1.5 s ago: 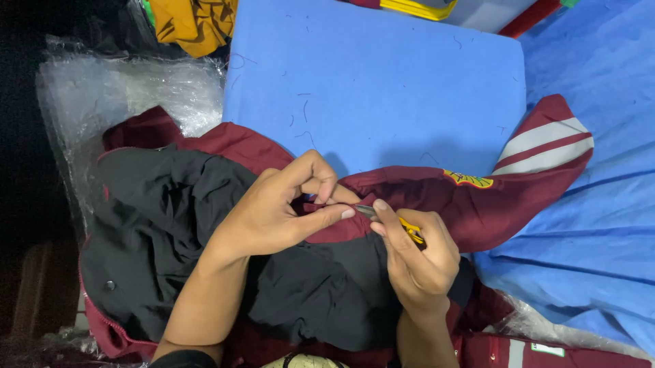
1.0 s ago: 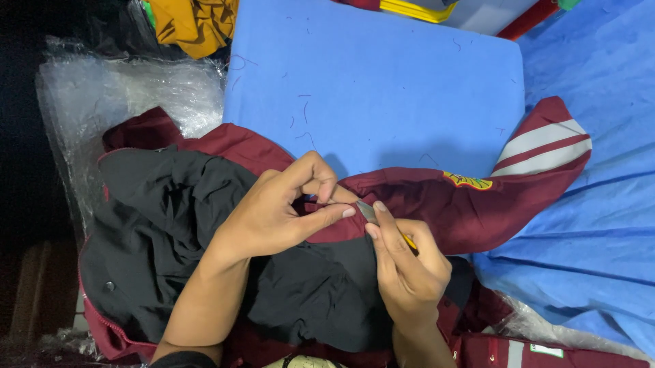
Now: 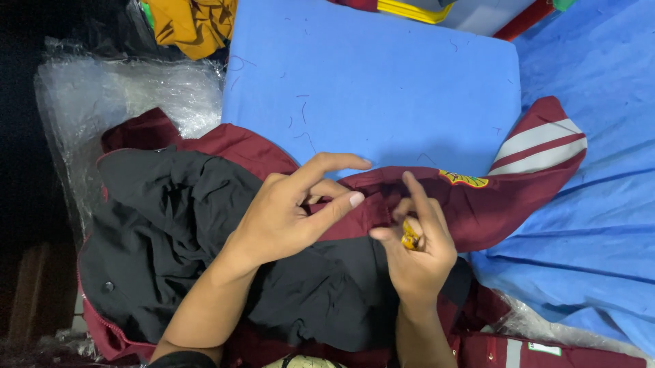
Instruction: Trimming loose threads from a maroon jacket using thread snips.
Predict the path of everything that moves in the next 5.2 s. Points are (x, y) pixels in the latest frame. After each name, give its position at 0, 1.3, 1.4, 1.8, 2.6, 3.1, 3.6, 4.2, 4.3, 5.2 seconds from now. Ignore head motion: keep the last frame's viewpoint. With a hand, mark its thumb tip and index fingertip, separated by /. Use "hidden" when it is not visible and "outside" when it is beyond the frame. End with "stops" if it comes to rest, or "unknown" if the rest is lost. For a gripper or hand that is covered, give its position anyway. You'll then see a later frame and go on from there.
maroon jacket with black lining: (312, 254) (309, 252) (303, 251) (308, 246) (309, 247) (303, 251) (314, 263) (308, 243) (306, 240) (311, 247)
yellow thread snips: (410, 236) (524, 249) (522, 258) (432, 209) (466, 200) (462, 203) (427, 244) (378, 214) (371, 211) (385, 198)
left hand: (357, 198)/(365, 167) (288, 155)/(286, 163) (293, 171)/(290, 176) (292, 179)/(260, 166) (195, 150)/(213, 150) (213, 160)/(212, 169) (339, 197)/(340, 198) (300, 183)/(294, 187) (298, 181)/(294, 188) (308, 181)/(317, 195)
right hand: (373, 230)/(412, 178) (527, 201)/(538, 191) (511, 200)/(508, 191) (404, 181)/(408, 184) (440, 180)/(445, 186) (437, 179)/(443, 175) (397, 209)/(398, 182) (363, 207)/(383, 173) (360, 207)/(378, 180) (379, 182)/(360, 182)

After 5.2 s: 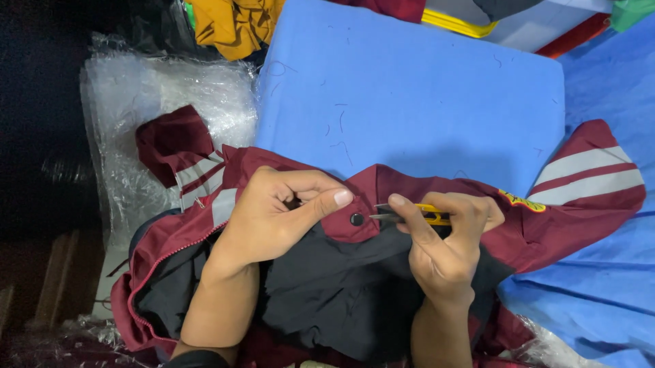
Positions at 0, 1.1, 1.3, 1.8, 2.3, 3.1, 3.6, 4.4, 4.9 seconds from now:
left hand: (345, 194)/(350, 208) (360, 227)/(366, 214) (357, 220)/(365, 211) (359, 213)/(365, 211) (357, 215)/(363, 211) (360, 218)/(361, 218) (359, 221)/(362, 216) (356, 210)/(357, 217) (357, 212)/(360, 216)
right hand: (411, 197)/(395, 197) (409, 195)/(394, 191) (409, 194)/(396, 189) (414, 192)/(403, 183) (419, 195)/(399, 190) (404, 195)/(387, 197) (402, 199)/(384, 201) (405, 201)/(389, 203) (400, 201)/(384, 204)

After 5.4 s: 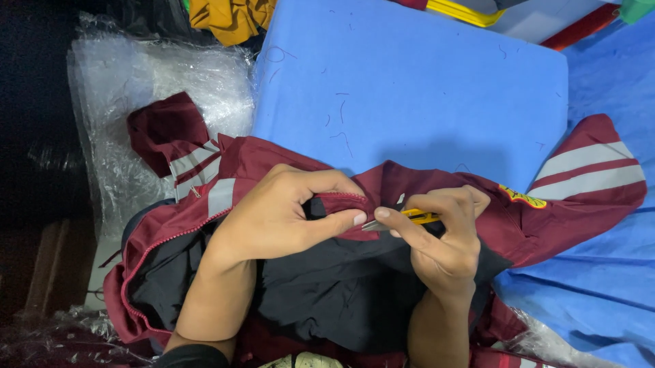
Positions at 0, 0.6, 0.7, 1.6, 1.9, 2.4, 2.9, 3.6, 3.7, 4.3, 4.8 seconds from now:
yellow thread snips: (407, 218) (423, 210) (421, 208) (409, 210) (408, 210) (418, 205) (413, 208) (411, 208) (410, 208) (419, 206) (424, 234)
left hand: (362, 214)/(365, 209) (360, 192)/(360, 202) (357, 192)/(360, 200) (357, 189)/(354, 206) (357, 190)/(355, 207) (357, 191)/(355, 207) (356, 196)/(359, 207) stops
right hand: (389, 209)/(379, 209) (424, 195)/(403, 197) (428, 195)/(399, 196) (398, 197)/(386, 197) (400, 197)/(384, 199) (423, 192)/(398, 190) (413, 195)/(391, 195) (409, 193)/(389, 193) (411, 193)/(388, 194) (424, 192)/(397, 193) (385, 225)/(412, 199)

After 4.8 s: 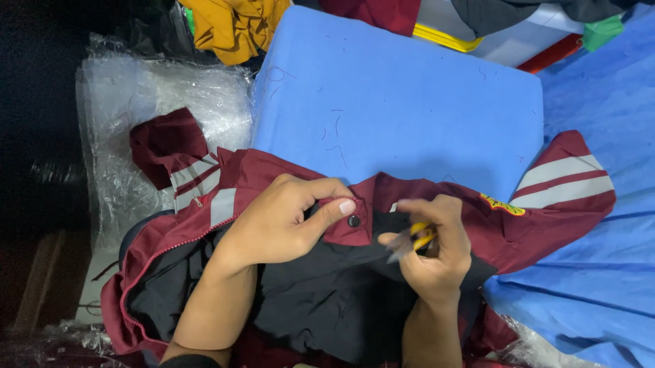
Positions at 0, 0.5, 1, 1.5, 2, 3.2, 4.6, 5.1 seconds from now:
yellow thread snips: (414, 239) (431, 247) (422, 207) (404, 209) (403, 208) (401, 210) (403, 211) (414, 212)
left hand: (350, 204)/(352, 215) (353, 213)/(349, 224) (344, 209)/(347, 220) (345, 209)/(350, 221) (346, 210)/(350, 220) (355, 225)/(341, 222) (357, 222)/(355, 221) (354, 219)/(352, 222)
right hand: (378, 231)/(402, 207) (411, 201)/(407, 205) (410, 196)/(404, 182) (384, 202)/(385, 191) (382, 198)/(384, 189) (385, 198)/(380, 192) (393, 197)/(380, 198) (400, 198)/(393, 199)

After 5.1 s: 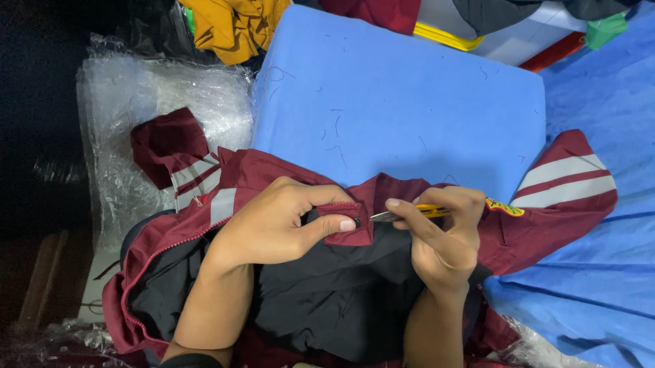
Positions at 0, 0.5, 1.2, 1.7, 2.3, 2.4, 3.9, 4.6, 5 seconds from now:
yellow thread snips: (414, 213) (407, 212) (400, 211) (401, 211) (416, 206) (415, 205) (402, 208) (419, 191) (417, 206)
left hand: (354, 220)/(352, 223) (350, 217)/(352, 225) (352, 220)/(332, 235) (352, 220)/(332, 235) (349, 187)/(308, 220) (350, 194)/(328, 225) (352, 215)/(346, 223) (352, 221)/(369, 201) (353, 213)/(373, 182)
right hand: (401, 198)/(393, 200) (394, 194)/(385, 197) (389, 195)/(379, 198) (393, 197)/(377, 199) (405, 192)/(394, 190) (403, 193)/(393, 189) (395, 196)/(379, 195) (404, 187)/(408, 169) (412, 193)/(401, 187)

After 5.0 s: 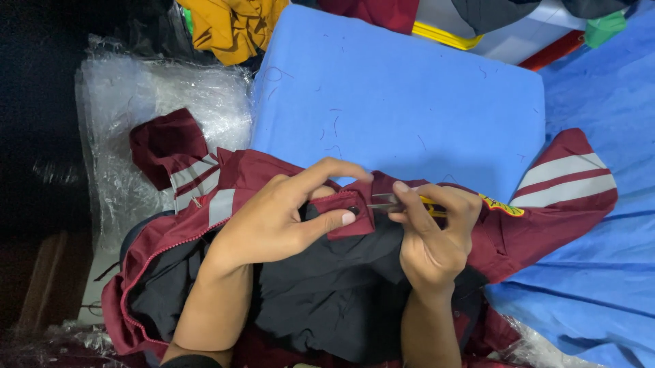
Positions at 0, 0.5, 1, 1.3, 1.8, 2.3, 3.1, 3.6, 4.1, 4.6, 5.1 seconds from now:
yellow thread snips: (416, 205) (408, 211) (394, 220) (399, 220) (392, 222) (385, 228) (383, 229) (383, 229) (390, 226) (405, 210) (396, 221)
left hand: (351, 213)/(370, 182) (338, 216)/(359, 214) (330, 216)/(358, 219) (332, 217)/(357, 224) (333, 220)/(359, 224) (321, 226)/(357, 233) (322, 230)/(356, 237) (324, 230)/(357, 235) (332, 226)/(360, 232) stops
right hand: (410, 192)/(398, 187) (401, 197)/(389, 193) (379, 209)/(370, 203) (385, 212)/(379, 204) (379, 225)/(371, 207) (370, 229)/(363, 220) (369, 224)/(361, 223) (370, 222)/(362, 225) (378, 224)/(372, 220) (402, 205)/(391, 201) (383, 221)/(376, 214)

